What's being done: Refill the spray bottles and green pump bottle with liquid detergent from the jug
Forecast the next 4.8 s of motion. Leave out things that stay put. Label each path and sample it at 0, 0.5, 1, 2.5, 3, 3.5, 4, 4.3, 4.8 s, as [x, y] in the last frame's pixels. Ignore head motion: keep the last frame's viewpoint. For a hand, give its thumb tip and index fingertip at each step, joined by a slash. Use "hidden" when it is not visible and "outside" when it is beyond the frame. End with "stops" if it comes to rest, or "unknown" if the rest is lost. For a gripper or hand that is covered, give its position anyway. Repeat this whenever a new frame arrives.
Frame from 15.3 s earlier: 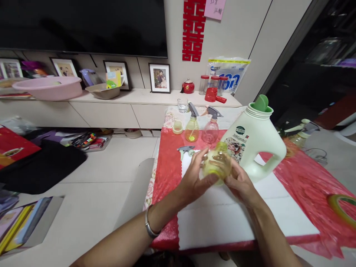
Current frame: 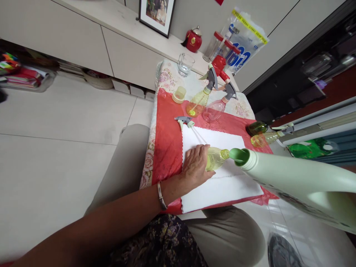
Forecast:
yellow translucent spray bottle body: [215, 158] [214, 158] [214, 159] [212, 161] [208, 151] [203, 149] [206, 154] stops
left hand: [209, 170]/[210, 148] [209, 170]/[210, 148] [210, 172]/[209, 148] [205, 145]/[203, 139] [212, 158]/[201, 136] [205, 159]/[198, 135] [193, 136]/[192, 127] [185, 131]/[188, 119] [183, 126]/[185, 120]

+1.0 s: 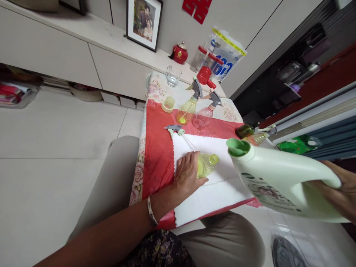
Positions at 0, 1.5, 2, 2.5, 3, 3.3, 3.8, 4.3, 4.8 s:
yellow translucent spray bottle body: [205, 165] [204, 167] [199, 157] [194, 156] [196, 161] stops
gray trigger spray head with tube: [175, 129] [175, 129] [175, 129] [175, 129] [175, 129] [176, 130] [176, 128] [169, 122] [183, 93]
left hand: [203, 179]/[200, 154] [195, 152]/[193, 146] [203, 165]/[192, 143] [197, 166]/[188, 143] [183, 144]/[182, 135] [176, 139]/[178, 127] [174, 135]/[175, 128] [171, 124]/[170, 120] [181, 98]/[193, 81]

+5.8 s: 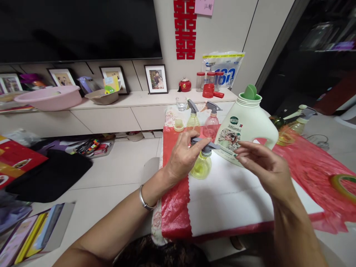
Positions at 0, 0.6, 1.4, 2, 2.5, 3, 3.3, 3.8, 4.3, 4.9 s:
left hand: [201, 146]/[211, 140] [199, 148]/[208, 142] [191, 158]/[184, 149] [202, 161]/[200, 149] [201, 156]/[203, 148] [201, 155]/[202, 149] [201, 156]/[203, 147] [207, 156]/[201, 149] stops
right hand: [240, 159]/[239, 143] [208, 157]/[205, 149] [204, 155]/[202, 150] [204, 156]/[202, 149] [206, 155]/[203, 149] [207, 156]/[203, 150] [206, 157]/[204, 151] [207, 159]/[206, 154] [207, 156]/[205, 150] [219, 151]/[220, 141]

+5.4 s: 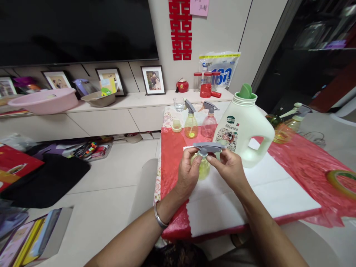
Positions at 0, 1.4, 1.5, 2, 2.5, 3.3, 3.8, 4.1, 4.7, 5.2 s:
left hand: [201, 155]/[199, 150] [201, 159]/[202, 150] [201, 158]/[202, 151] [201, 157]/[202, 152] [207, 161]/[202, 153] [202, 157]/[201, 149] [199, 158]/[202, 149] [200, 157]/[200, 150] [198, 155]/[198, 151] [198, 155]/[198, 149]
right hand: [208, 156]/[209, 154] [207, 158]/[205, 151] [207, 158]/[204, 150] [216, 167]/[205, 154] [213, 167]/[204, 153] [208, 156]/[202, 148] [205, 157]/[203, 152] [203, 158]/[206, 154] stops

